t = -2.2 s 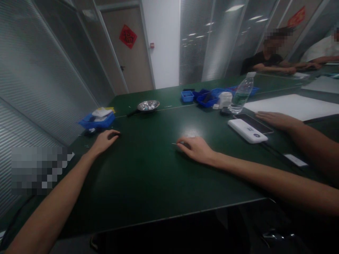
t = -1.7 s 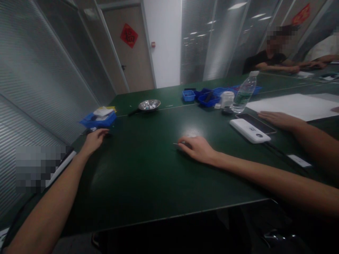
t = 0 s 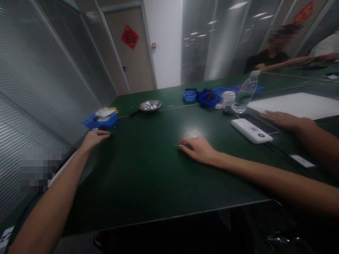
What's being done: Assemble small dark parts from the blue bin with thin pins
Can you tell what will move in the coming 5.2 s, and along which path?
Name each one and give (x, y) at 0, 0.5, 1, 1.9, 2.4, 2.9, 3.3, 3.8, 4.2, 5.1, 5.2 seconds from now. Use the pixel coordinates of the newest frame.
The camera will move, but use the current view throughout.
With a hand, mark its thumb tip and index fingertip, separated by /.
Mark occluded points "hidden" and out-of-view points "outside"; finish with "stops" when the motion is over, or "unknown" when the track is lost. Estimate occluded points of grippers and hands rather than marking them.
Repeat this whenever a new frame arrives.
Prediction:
small black round part: (111, 136) (111, 136) (111, 136) (108, 136) (161, 154) (163, 157) (167, 159) (163, 156) (141, 148) (109, 136) (111, 136)
thin metal pin: (177, 145) (178, 145) (176, 145) (176, 146) (170, 153) (170, 156) (169, 158) (170, 156) (173, 146) stops
left hand: (106, 140)/(106, 139) (107, 140)/(105, 139) (106, 142)/(105, 140) (106, 143)/(107, 142) (154, 158)/(157, 158) (160, 164)/(163, 161) (164, 168)/(165, 161) (160, 164)/(164, 157) (161, 176)/(167, 173) (112, 143)/(112, 140) (115, 143)/(115, 141)
right hand: (179, 152)/(178, 151) (179, 152)/(178, 151) (178, 153)/(178, 151) (178, 153)/(178, 152) (176, 163)/(173, 157) (176, 166)/(172, 161) (174, 167)/(170, 163) (175, 166)/(172, 162) (177, 155)/(175, 153) stops

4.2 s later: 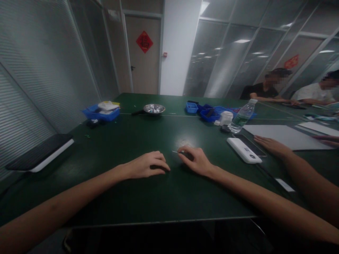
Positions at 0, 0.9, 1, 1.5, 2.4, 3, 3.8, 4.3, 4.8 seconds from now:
small black round part: (144, 148) (111, 130) (113, 131) (113, 131) (113, 131) (113, 131) (114, 130) (158, 154) (165, 159)
thin metal pin: (175, 152) (175, 153) (175, 153) (175, 154) (174, 155) (174, 155) (174, 156) (172, 157) (170, 159)
left hand: (161, 178)/(167, 177) (114, 137)/(113, 135) (117, 139)/(116, 136) (117, 139)/(115, 139) (109, 134)/(109, 133) (111, 135)/(109, 134) (113, 138)/(113, 138) (152, 159)/(154, 156) (161, 165)/(165, 163)
right hand: (178, 161)/(176, 159) (178, 162)/(176, 160) (178, 163)/(176, 160) (178, 164)/(176, 161) (177, 164)/(176, 161) (177, 165)/(175, 162) (177, 165)/(175, 162) (176, 167)/(174, 163) (174, 168)/(171, 164)

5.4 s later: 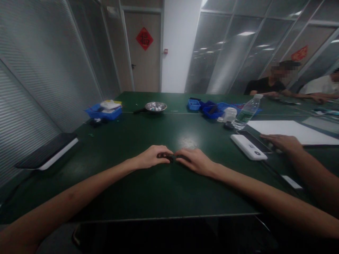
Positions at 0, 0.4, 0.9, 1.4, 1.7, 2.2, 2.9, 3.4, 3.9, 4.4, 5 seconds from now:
small black round part: (171, 159) (169, 154) (156, 145) (111, 129) (110, 129) (110, 129) (110, 129) (110, 129) (112, 128) (114, 127) (170, 160)
thin metal pin: (174, 157) (176, 151) (180, 149) (180, 148) (180, 148) (180, 149) (179, 149) (179, 149) (180, 149) (179, 149) (175, 157)
left hand: (168, 168)/(172, 162) (166, 162)/(168, 158) (153, 152)/(156, 149) (111, 134)/(111, 132) (102, 133)/(103, 130) (99, 136)/(98, 135) (109, 133)/(109, 129) (108, 133)/(107, 131) (110, 137)/(112, 136) (111, 133)/(113, 132) (166, 166)/(171, 159)
right hand: (177, 166)/(173, 162) (180, 159)/(178, 157) (182, 156)/(181, 154) (182, 156)/(181, 155) (182, 156)/(181, 155) (182, 157)/(181, 155) (182, 157)/(181, 156) (182, 157)/(181, 156) (182, 157)/(181, 156) (181, 157)/(181, 156) (180, 167)/(177, 163)

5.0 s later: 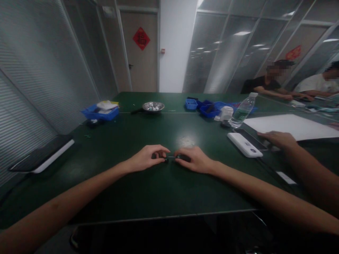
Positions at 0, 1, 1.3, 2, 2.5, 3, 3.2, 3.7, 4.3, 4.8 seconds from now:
small black round part: (166, 159) (170, 160) (169, 160) (169, 158) (131, 133) (114, 131) stops
thin metal pin: (172, 157) (171, 159) (171, 158) (176, 149) stops
left hand: (162, 165)/(167, 158) (165, 169)/(170, 161) (167, 170)/(172, 159) (165, 165)/(167, 163) (128, 141)/(128, 138) (106, 135)/(105, 131) (104, 136)/(99, 133) (108, 134)/(106, 133) (113, 134)/(112, 134) (112, 135)/(110, 136)
right hand: (176, 166)/(173, 162) (175, 169)/(171, 166) (174, 167)/(171, 163) (179, 154)/(178, 152) stops

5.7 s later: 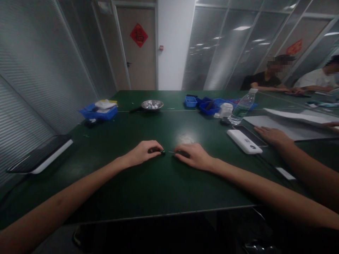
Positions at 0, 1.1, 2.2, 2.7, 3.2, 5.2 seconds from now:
small black round part: (163, 152) (169, 156) (109, 129) stops
left hand: (157, 159)/(161, 156) (165, 165)/(170, 156) (101, 137)/(100, 135) (101, 133)/(99, 132) (109, 133)/(108, 131) (108, 136)/(112, 136)

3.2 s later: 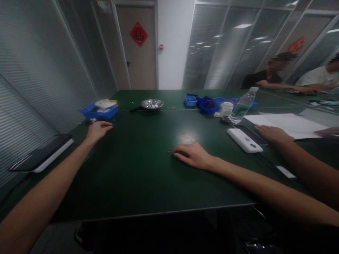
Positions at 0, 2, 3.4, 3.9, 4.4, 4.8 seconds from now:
small black round part: (110, 128) (111, 126) (165, 155) stops
left hand: (109, 132)/(108, 131) (108, 136)/(111, 135) (160, 162)/(165, 156) stops

